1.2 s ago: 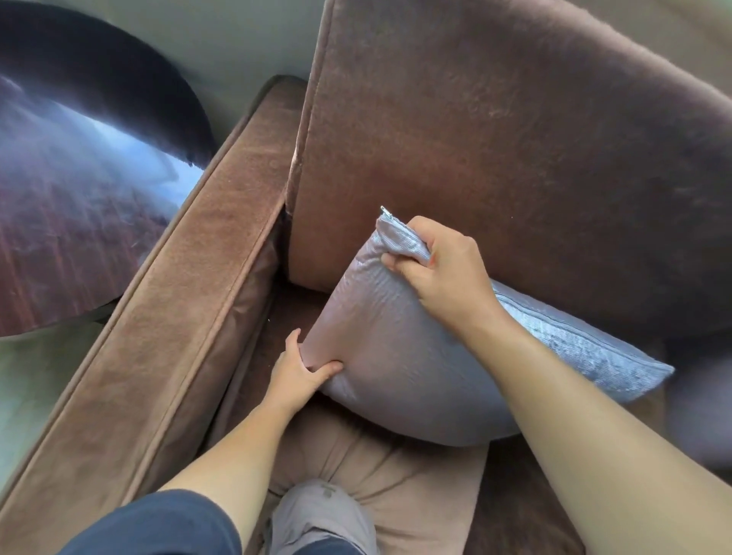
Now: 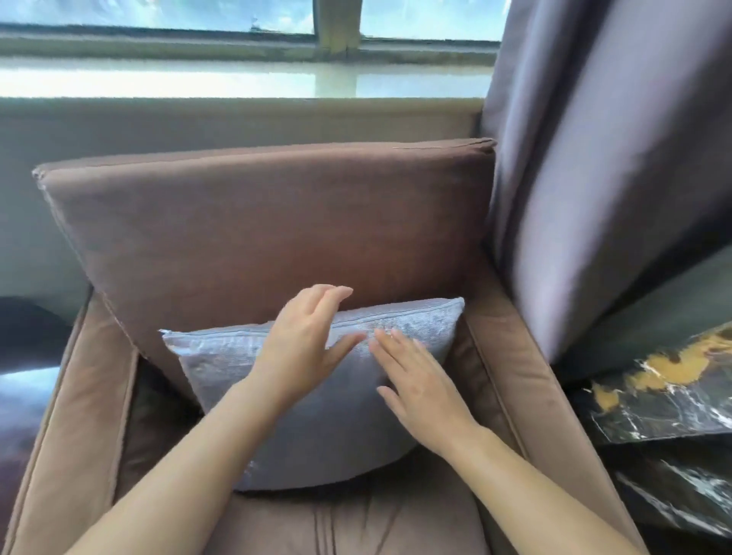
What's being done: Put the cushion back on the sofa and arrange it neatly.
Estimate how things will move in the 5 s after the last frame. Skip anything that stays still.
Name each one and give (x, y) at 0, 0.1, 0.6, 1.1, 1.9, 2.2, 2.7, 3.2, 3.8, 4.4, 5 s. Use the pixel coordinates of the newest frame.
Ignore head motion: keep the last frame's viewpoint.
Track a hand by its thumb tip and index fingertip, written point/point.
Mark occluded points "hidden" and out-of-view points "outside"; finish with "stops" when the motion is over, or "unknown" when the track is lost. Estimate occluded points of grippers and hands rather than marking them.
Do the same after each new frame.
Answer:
silver-gray cushion: (326, 395) (327, 399) (335, 391) (318, 401) (303, 397) (319, 400) (324, 392) (312, 399) (319, 397) (314, 403) (317, 420)
left hand: (361, 330)/(345, 294) (411, 334)/(401, 293) (456, 354)/(425, 311) (406, 341)/(379, 304) (422, 336)/(396, 301) (441, 337)/(418, 306) (377, 371)/(356, 312) (274, 380)/(237, 338) (245, 349)/(200, 328) (181, 340)/(183, 350) (144, 327)/(147, 360)
right hand: (381, 388)/(376, 340) (397, 394)/(397, 349) (420, 376)/(449, 333) (369, 384)/(390, 320) (389, 446)/(395, 436) (410, 445)/(416, 417) (381, 333)/(385, 310) (361, 373)/(369, 316) (400, 334)/(415, 305) (443, 310)/(450, 326) (473, 303)/(482, 325)

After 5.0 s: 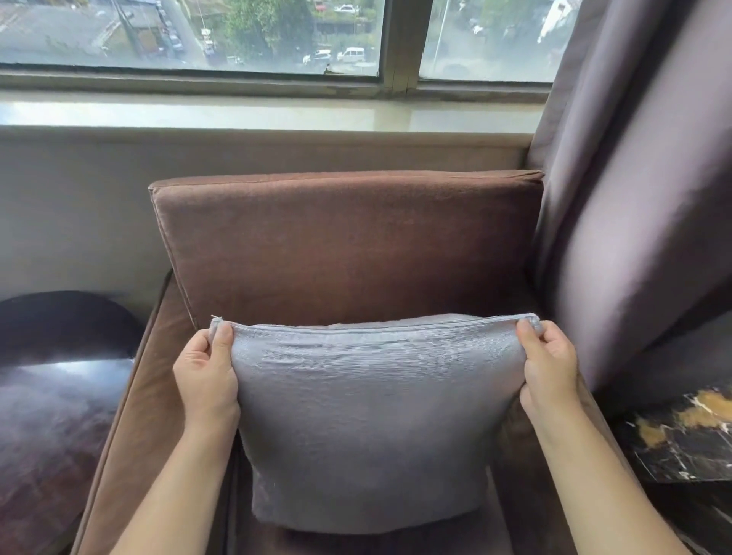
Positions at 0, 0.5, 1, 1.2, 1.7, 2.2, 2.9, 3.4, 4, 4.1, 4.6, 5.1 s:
silver-gray cushion: (373, 421) (368, 407) (367, 402) (369, 401) (359, 402) (344, 395) (372, 399) (360, 402) (353, 408) (357, 415) (388, 400) (377, 407)
left hand: (226, 324)/(227, 353) (248, 341)/(255, 343) (268, 470)/(260, 451) (282, 501)/(282, 473) (285, 511)/(278, 510) (261, 518)/(257, 505) (458, 375)/(462, 353) (486, 359)/(458, 337) (463, 358)/(436, 332) (474, 368)/(449, 341) (487, 365)/(486, 324) (350, 394)/(333, 328)
right hand: (521, 323)/(529, 345) (495, 329)/(493, 337) (286, 357)/(290, 328) (250, 360)/(256, 341) (276, 336)/(281, 340) (280, 344)/(282, 337) (452, 408)/(489, 375) (450, 466)/(461, 465) (463, 472)/(451, 470) (460, 479)/(448, 473) (501, 439)/(517, 434) (378, 394)/(381, 328)

